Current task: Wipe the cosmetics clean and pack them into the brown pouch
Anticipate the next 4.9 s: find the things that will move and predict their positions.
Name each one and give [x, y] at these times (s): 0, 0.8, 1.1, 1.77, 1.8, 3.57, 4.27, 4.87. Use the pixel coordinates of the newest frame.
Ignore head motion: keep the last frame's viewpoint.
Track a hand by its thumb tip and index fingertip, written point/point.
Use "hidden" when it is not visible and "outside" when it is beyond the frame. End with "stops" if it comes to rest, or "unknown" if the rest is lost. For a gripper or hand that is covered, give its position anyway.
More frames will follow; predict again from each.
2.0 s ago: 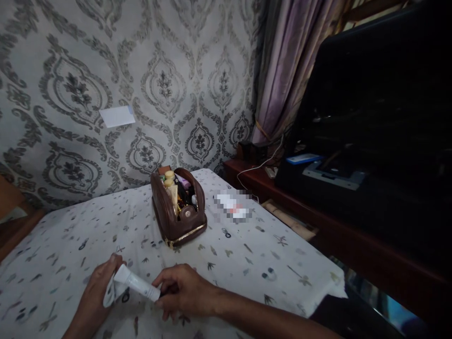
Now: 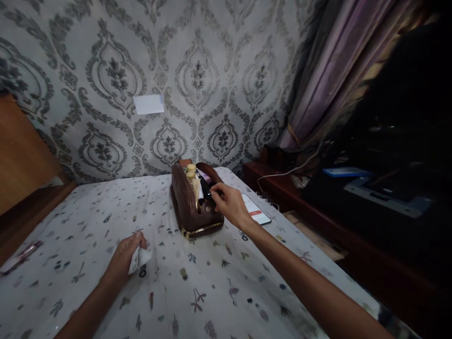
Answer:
white wipe: [139, 259] [73, 254] [52, 252] [152, 248] [150, 249] [158, 250] [154, 232] [161, 239]
pink lip gloss tube: [22, 257] [40, 240] [43, 237] [160, 243] [160, 243] [165, 249] [165, 248] [164, 252]
left hand: [144, 230]/[140, 249] [29, 247]/[36, 245] [55, 235]/[59, 231] [154, 224]/[146, 237] [153, 224]/[144, 238] [154, 230]/[155, 231] [159, 232]/[157, 233] [165, 241]/[166, 239]
right hand: [213, 192]/[209, 193] [138, 258]/[142, 259] [140, 262]/[144, 262] [160, 255]/[166, 249] [160, 253]/[166, 249] [171, 242]/[174, 239] [174, 239]/[174, 237] [172, 242]/[174, 241]

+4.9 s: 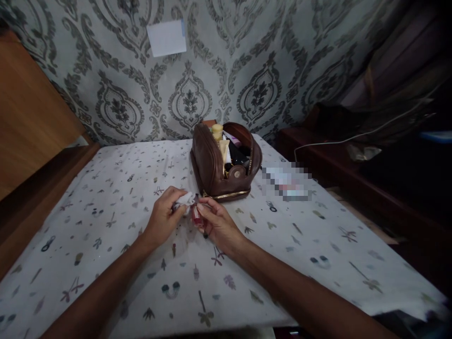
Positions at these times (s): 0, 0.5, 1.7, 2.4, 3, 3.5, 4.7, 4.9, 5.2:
white wipe: [185, 201] [187, 209] [181, 205] [182, 205] [188, 225] [181, 206] [185, 217] [180, 206] [178, 200]
pink lip gloss tube: [196, 212] [198, 211] [194, 213] [194, 211] [197, 205] [192, 215] [195, 202] [192, 210] [190, 209]
left hand: [190, 202]/[190, 201] [194, 204]/[195, 204] [186, 194]/[177, 197] [187, 196]/[178, 199] [195, 223]/[188, 220] [185, 197]/[179, 198] [192, 212]/[189, 210] [185, 198]/[180, 199] [182, 193]/[177, 195]
right hand: [198, 204]/[198, 203] [199, 203]/[198, 200] [193, 209]/[192, 200] [195, 209]/[191, 198] [197, 206]/[195, 197] [191, 212]/[190, 206] [195, 208]/[193, 201] [193, 210]/[191, 203] [192, 211]/[190, 203]

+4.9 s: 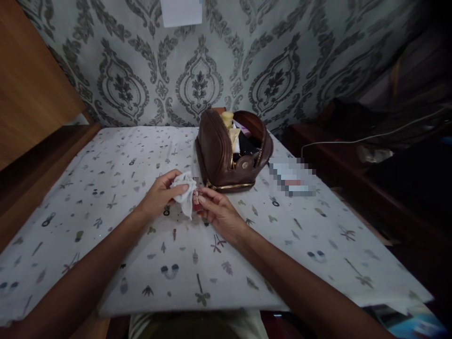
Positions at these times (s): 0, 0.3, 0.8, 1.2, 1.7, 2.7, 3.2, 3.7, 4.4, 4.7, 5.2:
white wipe: [184, 192] [182, 186] [191, 208] [183, 188] [187, 202] [180, 189] [180, 189] [180, 189] [181, 187] [178, 198] [180, 201]
pink lip gloss tube: [196, 197] [194, 196] [205, 187] [196, 198] [201, 191] [199, 192] [200, 192] [198, 192] [197, 193] [193, 197] [194, 199]
left hand: [191, 184]/[185, 185] [188, 179]/[181, 182] [198, 205]/[195, 203] [189, 183]/[184, 184] [194, 199]/[191, 197] [185, 182]/[181, 182] [185, 182]/[181, 181] [185, 183]/[181, 182] [186, 182]/[184, 183] [191, 188]/[192, 188] [193, 191]/[195, 190]
right hand: [198, 197]/[195, 190] [196, 198]/[194, 191] [203, 192]/[199, 188] [196, 198]/[192, 196] [200, 194]/[196, 188] [200, 191]/[198, 187] [200, 192]/[198, 187] [200, 192]/[196, 186] [192, 203]/[192, 193] [197, 207]/[189, 192] [199, 205]/[190, 192]

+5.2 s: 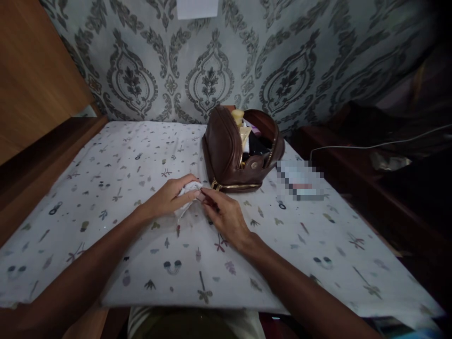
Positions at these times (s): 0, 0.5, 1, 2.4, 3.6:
white wipe: [187, 198] [183, 190] [172, 183] [191, 197] [188, 204]
pink lip gloss tube: [201, 197] [205, 192] [214, 190] [258, 118] [254, 121]
left hand: [201, 188]/[202, 188] [187, 172]/[188, 178] [180, 166]/[187, 177] [202, 174]/[198, 190] [200, 181]/[196, 189]
right hand: [205, 203]/[197, 190] [203, 201]/[202, 192] [209, 191]/[214, 188] [267, 109]/[269, 109] [260, 121]/[261, 131]

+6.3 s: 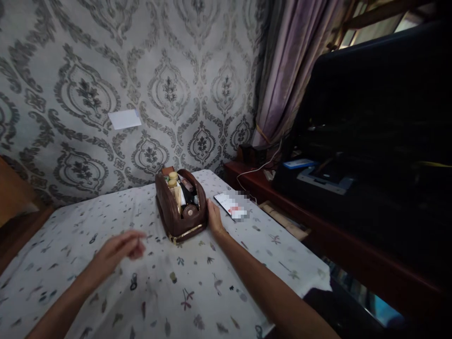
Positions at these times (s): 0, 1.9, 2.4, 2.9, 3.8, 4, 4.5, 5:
right hand: [209, 198]/[199, 201] [172, 162]/[171, 168] unknown

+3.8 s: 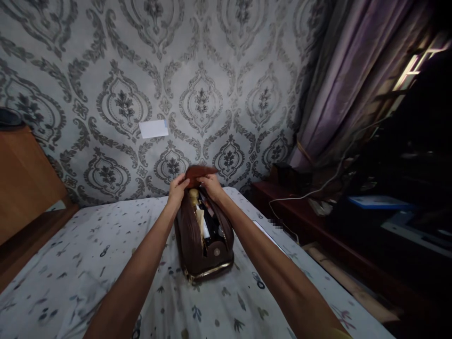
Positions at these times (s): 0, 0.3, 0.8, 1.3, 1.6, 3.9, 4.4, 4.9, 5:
brown leather pouch: [203, 229] [203, 230] [204, 238] [204, 236] [203, 236] [202, 232] stops
left hand: [191, 179]/[192, 176] [192, 185]/[193, 182] [196, 202]/[199, 198] [197, 230]/[204, 212] [212, 247]/[205, 216] [185, 181]/[182, 180] [189, 179]/[187, 178] [200, 177]/[198, 177] [201, 181]/[199, 181]
right hand: [196, 178]/[194, 176] [197, 185]/[197, 184] [205, 205]/[202, 198] [217, 213]/[210, 206] [221, 218]/[213, 206] [202, 248]/[198, 229] [205, 245]/[203, 227] [207, 246]/[207, 226] [207, 247]/[207, 227]

